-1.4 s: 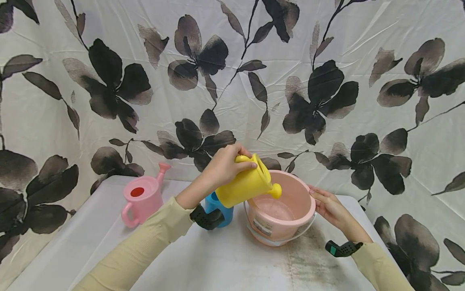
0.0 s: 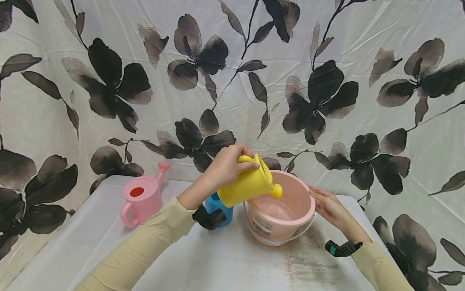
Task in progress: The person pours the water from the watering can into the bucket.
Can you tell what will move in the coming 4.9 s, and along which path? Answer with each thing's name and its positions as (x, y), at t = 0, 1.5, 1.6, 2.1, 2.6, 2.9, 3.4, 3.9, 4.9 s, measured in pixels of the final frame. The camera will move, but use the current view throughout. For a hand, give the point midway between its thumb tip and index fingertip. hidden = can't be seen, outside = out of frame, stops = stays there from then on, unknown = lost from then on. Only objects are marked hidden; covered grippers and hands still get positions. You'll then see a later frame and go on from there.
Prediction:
left hand: (248, 161) (250, 159) (250, 159) (252, 161) (253, 163) (253, 163) (255, 162) stops

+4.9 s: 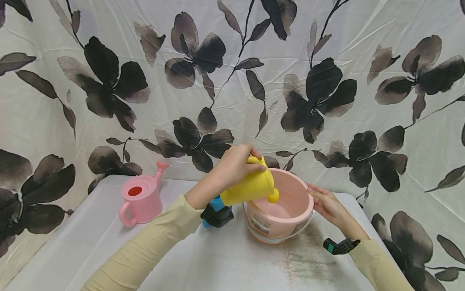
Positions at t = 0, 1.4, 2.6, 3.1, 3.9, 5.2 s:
yellow watering can: (248, 184) (251, 186) (247, 182) (240, 184) (230, 188) (180, 191)
left hand: (255, 163) (260, 165) (244, 161) (228, 164) (207, 176) (161, 189)

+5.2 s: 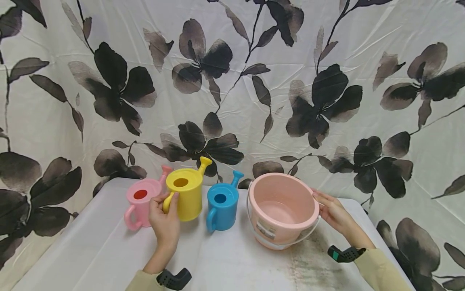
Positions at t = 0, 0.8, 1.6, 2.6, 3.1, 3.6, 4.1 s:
yellow watering can: (185, 195) (188, 200) (185, 204) stops
left hand: (167, 192) (172, 194) (170, 206) (124, 209) (122, 208) (127, 206) (128, 206)

